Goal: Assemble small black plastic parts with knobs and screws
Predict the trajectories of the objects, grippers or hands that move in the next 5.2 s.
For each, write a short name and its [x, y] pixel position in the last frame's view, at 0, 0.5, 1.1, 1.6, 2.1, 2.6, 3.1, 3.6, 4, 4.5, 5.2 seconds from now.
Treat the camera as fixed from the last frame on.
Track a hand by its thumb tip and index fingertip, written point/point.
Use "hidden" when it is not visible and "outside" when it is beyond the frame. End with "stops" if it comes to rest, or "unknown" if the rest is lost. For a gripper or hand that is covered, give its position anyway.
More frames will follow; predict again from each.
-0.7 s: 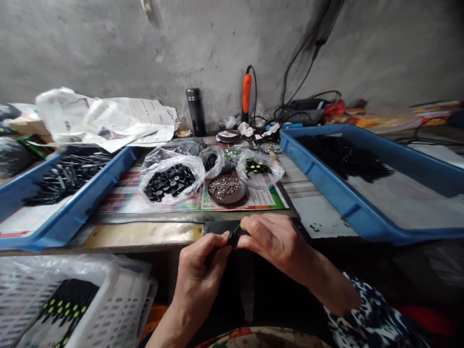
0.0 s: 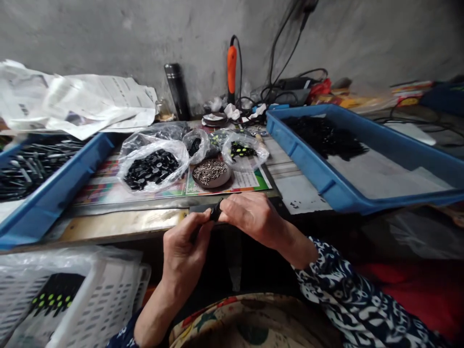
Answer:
black plastic assembly with knob: [215, 213] [214, 210] [215, 214] [212, 215] [208, 214] [206, 215] [203, 215] [197, 212] [196, 211] [201, 210] [200, 214]
left hand: [210, 222]/[215, 220] [216, 218]/[216, 218] [214, 222]/[215, 224] [211, 220]/[214, 223] [208, 219]/[210, 222] [206, 221]/[211, 224] [204, 218]/[207, 220] [196, 214]/[201, 217] [196, 214]/[201, 217] [199, 216]/[201, 218] [201, 220]/[201, 221]
right hand: [220, 206]/[221, 213] [223, 220]/[215, 213] [220, 219]/[221, 213] [219, 221]/[218, 214] [213, 218]/[217, 212] [214, 221]/[214, 211] [205, 217]/[210, 190] [200, 202]/[206, 180] [197, 208]/[202, 182] [197, 215]/[206, 214] [200, 217]/[206, 219]

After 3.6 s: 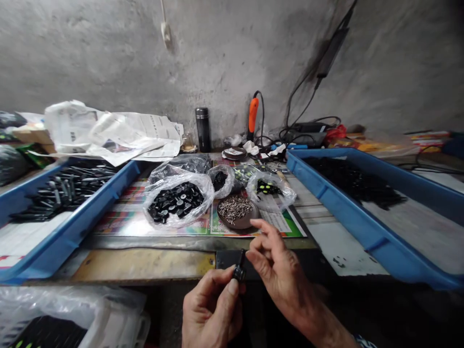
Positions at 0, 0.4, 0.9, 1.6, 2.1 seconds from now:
left hand: [245, 280]/[241, 277] [244, 279]/[240, 276] [247, 282]/[240, 277] [250, 288]/[240, 282] [248, 290]/[238, 283]
right hand: [247, 263]/[247, 231] [244, 270]/[242, 233] [244, 280]/[247, 274] [247, 283]/[246, 280] [245, 286]/[243, 283]

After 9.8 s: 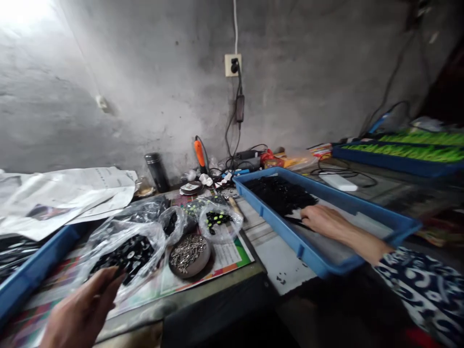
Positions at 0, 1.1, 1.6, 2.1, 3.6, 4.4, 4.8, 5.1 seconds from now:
black plastic arm with round head: [116, 277] [171, 223] [169, 225] [159, 234] [173, 319] [182, 332] [182, 334] [184, 337]
flat black plastic strip: hidden hidden hidden [293, 217] [220, 327] [206, 344] [206, 347] outside
left hand: [122, 281]/[121, 277] [168, 227]/[165, 228] [169, 224]/[167, 226] [168, 238]/[168, 236] [198, 321]/[192, 319] [203, 341]/[202, 331] [203, 342]/[202, 336] [202, 345]/[202, 340]
right hand: [295, 219]/[306, 224] [292, 211]/[293, 210] unknown

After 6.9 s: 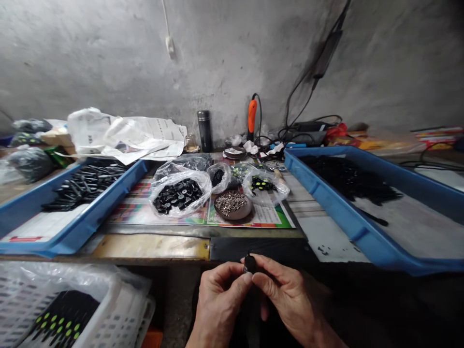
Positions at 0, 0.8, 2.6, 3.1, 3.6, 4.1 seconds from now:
black plastic arm with round head: [247, 267] [252, 270] [228, 250] [206, 247] [185, 244] [205, 251]
flat black plastic strip: [250, 263] [253, 266] [229, 247] [207, 244] [187, 241] [206, 248]
left hand: [257, 272]/[258, 281] [255, 276]/[253, 289] [230, 249]/[232, 261] unknown
right hand: [251, 271]/[239, 271] [249, 265]/[252, 277] [227, 244]/[234, 254] [190, 200]/[188, 202] [194, 198]/[190, 200] [224, 231]/[223, 230]

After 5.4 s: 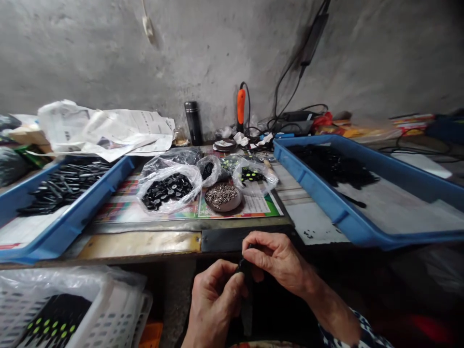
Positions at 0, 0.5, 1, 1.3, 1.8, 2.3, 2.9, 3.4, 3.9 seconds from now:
black plastic arm with round head: [243, 268] [243, 267] [240, 260] [226, 246] [206, 238] [205, 237] [208, 240] [217, 244] [218, 246]
flat black plastic strip: [244, 265] [245, 265] [242, 256] [229, 241] [208, 234] [207, 232] [210, 236] [219, 238] [220, 241]
round black knob: [245, 261] [242, 262] [240, 258] [226, 246] [206, 237] [205, 236] [208, 240] [217, 243] [218, 245]
small metal screw: hidden hidden hidden hidden hidden hidden [224, 231] [219, 245] [218, 250]
left hand: [248, 270]/[244, 283] [247, 268]/[242, 282] [243, 260]/[238, 273] [229, 246]/[224, 260] [207, 237]/[206, 249] [206, 235]/[205, 248] [210, 240]/[208, 253] [221, 246]/[220, 256] [221, 251]/[221, 257]
right hand: [240, 251]/[244, 258] [240, 247]/[244, 259] [238, 245]/[242, 257] [239, 217]/[237, 223] [227, 213]/[218, 205] [226, 210]/[220, 211] [226, 229]/[226, 234] [223, 246]/[222, 251] [218, 246]/[225, 248]

